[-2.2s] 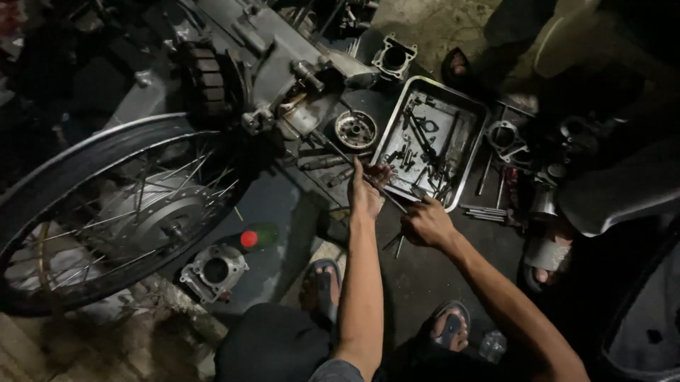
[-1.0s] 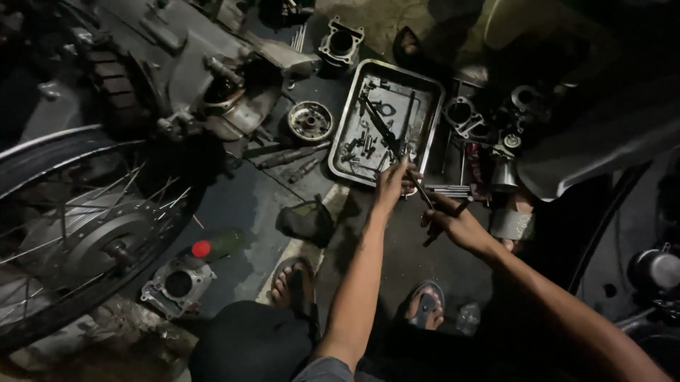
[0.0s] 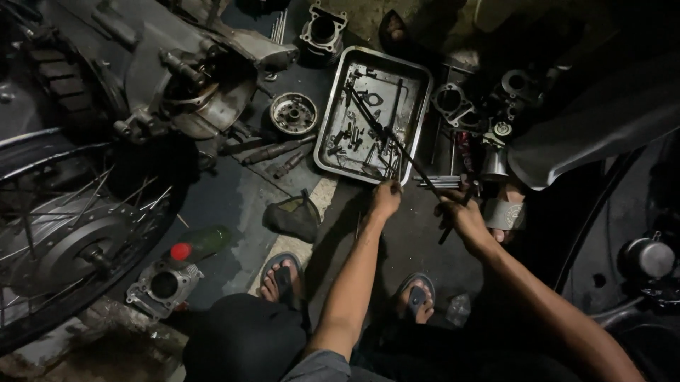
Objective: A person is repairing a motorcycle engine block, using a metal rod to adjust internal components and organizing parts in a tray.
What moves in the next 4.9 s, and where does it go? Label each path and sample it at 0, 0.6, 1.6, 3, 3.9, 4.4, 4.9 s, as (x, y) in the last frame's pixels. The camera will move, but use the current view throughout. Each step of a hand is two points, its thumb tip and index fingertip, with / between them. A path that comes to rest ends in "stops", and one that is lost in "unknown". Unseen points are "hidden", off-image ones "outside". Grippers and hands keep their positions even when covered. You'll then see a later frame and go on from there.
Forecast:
T-handle socket wrench: (419, 169) (424, 170) (394, 180) (391, 186) (380, 174) (371, 166) (373, 167)
long steel bolt: hidden (388, 174) (314, 159) (307, 157) (289, 89) (273, 85) (284, 93)
left hand: (399, 189)/(401, 188) (405, 192)/(400, 186) (324, 157)/(323, 154) (321, 155)/(319, 153) (323, 119)/(317, 112) (310, 113)/(304, 106) (315, 117)/(309, 111)
right hand: (439, 198)/(436, 197) (450, 199)/(447, 191) (453, 198)/(443, 194) (445, 207)/(438, 200) (423, 220)/(420, 209) (418, 210)/(413, 201) (420, 210)/(415, 202)

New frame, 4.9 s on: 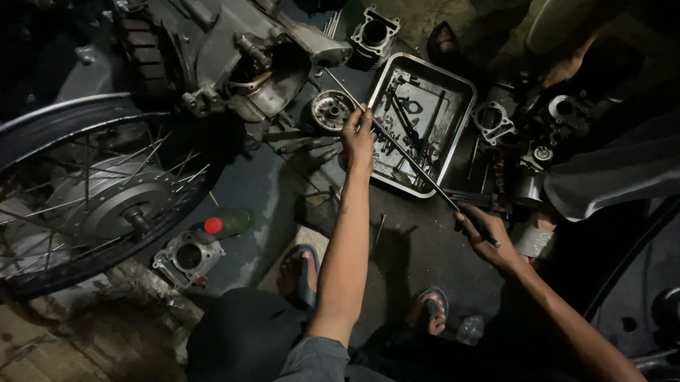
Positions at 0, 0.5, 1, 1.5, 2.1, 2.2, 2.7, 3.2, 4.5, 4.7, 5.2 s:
T-handle socket wrench: (416, 168) (411, 186) (398, 183) (398, 179) (369, 178) (367, 177) (362, 168) (359, 174) (328, 175) stops
long steel bolt: (341, 86) (332, 123) (314, 116) (310, 108) (276, 102) (281, 99) (278, 89) (260, 106) (254, 111) (253, 112) (251, 106)
left hand: (367, 112)/(360, 107) (357, 142)/(354, 137) (344, 138)/(339, 132) (343, 133)/(337, 127) (308, 129)/(298, 125) (311, 121)/(302, 116) (299, 115)/(293, 110) (300, 132)/(292, 129) (281, 138)/(276, 135) (279, 136)/(274, 134) (264, 122)/(271, 120)
right hand: (459, 215)/(454, 207) (457, 226)/(452, 220) (445, 231)/(439, 217) (445, 227)/(440, 214) (417, 232)/(409, 218) (415, 233)/(407, 218) (407, 218)/(402, 208) (416, 226)/(407, 213) (374, 212)/(375, 227) (373, 210)/(373, 220) (376, 213)/(369, 210)

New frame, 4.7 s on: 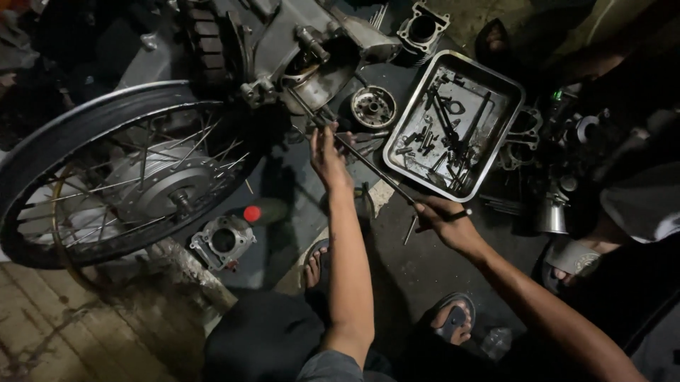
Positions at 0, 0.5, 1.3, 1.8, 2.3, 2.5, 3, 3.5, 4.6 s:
T-handle socket wrench: (374, 169) (371, 169) (408, 189) (428, 186) (452, 185) (450, 184) (418, 187) (403, 190) (398, 187)
long steel bolt: (301, 102) (298, 95) (317, 113) (322, 115) (346, 118) (347, 111) (326, 114) (317, 122) (299, 109)
left hand: (325, 127)/(318, 125) (309, 112)/(316, 111) (340, 131)/(345, 135) (350, 125)/(362, 126) (378, 127)/(387, 122) (377, 127)/(388, 125) (354, 134)/(357, 128) (340, 137)/(330, 144) (327, 128)/(334, 129)
right hand: (414, 207)/(413, 218) (417, 211)/(409, 207) (465, 221)/(457, 226) (487, 221)/(474, 221) (517, 219)/(503, 219) (512, 216)/(502, 213) (473, 234)/(464, 228) (459, 237)/(454, 237) (459, 233)/(452, 234)

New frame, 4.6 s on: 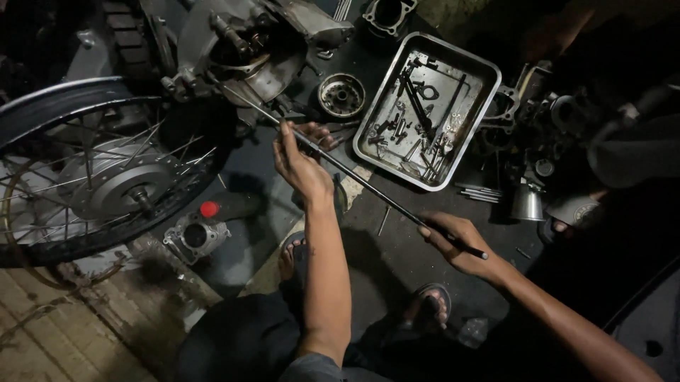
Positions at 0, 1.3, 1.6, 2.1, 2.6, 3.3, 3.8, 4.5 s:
T-handle socket wrench: (359, 180) (318, 177) (318, 169) (328, 177) (314, 174) (312, 181) (302, 172) (288, 172)
long steel bolt: (250, 103) (235, 94) hidden hidden hidden hidden hidden hidden
left hand: (281, 121)/(291, 122) (247, 115)/(256, 93) (272, 128)/(288, 97) (305, 151)/(314, 151) (297, 161)/(317, 154) (309, 181)/(322, 187) (293, 177)/(297, 169) (285, 168)/(294, 160)
right hand: (423, 225)/(418, 226) (369, 232)/(361, 222) (366, 209)/(350, 201) (376, 249)/(382, 241) (383, 238)/(373, 265) (382, 270)/(390, 263) (378, 258)/(400, 236) (373, 261)/(389, 237)

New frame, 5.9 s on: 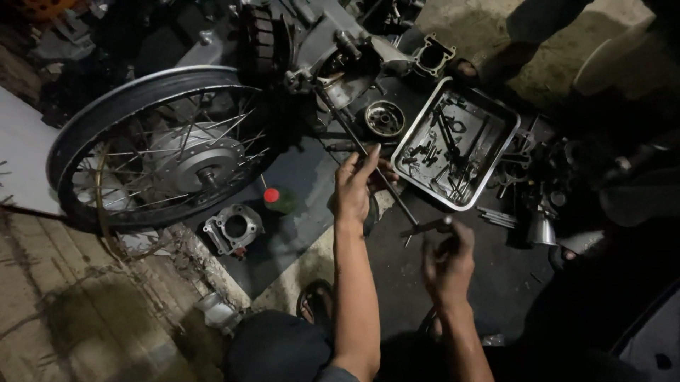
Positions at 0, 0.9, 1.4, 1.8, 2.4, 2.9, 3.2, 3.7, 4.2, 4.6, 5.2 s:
right hand: (429, 238)/(451, 221) (421, 229)/(435, 215) (432, 234)/(440, 230) (442, 220)/(411, 249) (443, 217)/(426, 238) (442, 213)/(413, 245) (418, 229)/(434, 212) (430, 224)/(455, 211) (437, 221)/(458, 208) (430, 211)/(417, 237) (436, 214)/(414, 246)

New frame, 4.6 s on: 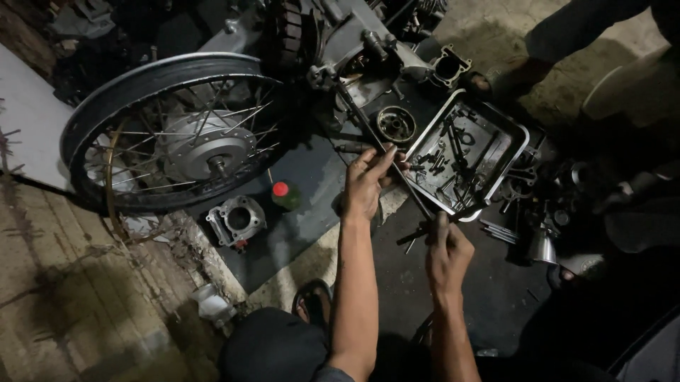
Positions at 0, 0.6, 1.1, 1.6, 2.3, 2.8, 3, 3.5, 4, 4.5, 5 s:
T-handle socket wrench: (393, 162) (392, 163) (393, 164) (393, 165) (392, 165) (396, 165) (395, 167) (424, 169) (510, 204) (551, 224) (548, 229)
steel bolt: (411, 244) (411, 244) (411, 244) (411, 244) (411, 244) (411, 244) (411, 244) (411, 244) (411, 244) (411, 230) (419, 240)
left hand: (393, 152)/(390, 148) (392, 149)/(393, 146) (392, 147)/(394, 146) (393, 153)/(396, 152) (395, 150)/(397, 150) (397, 151)/(399, 150) (398, 150)/(400, 149) (430, 163)/(431, 163) (457, 181)/(460, 186) (412, 250)/(410, 229) (422, 240)/(423, 234)
right hand: (445, 217)/(429, 242) (449, 219)/(424, 250) (421, 235)/(416, 222) (419, 217)/(425, 226) (419, 228)/(422, 236) (420, 234)/(423, 237) (419, 238)/(424, 237) (456, 243)/(461, 230) (583, 256)/(563, 246) (563, 258)/(547, 248) (557, 263)/(547, 235)

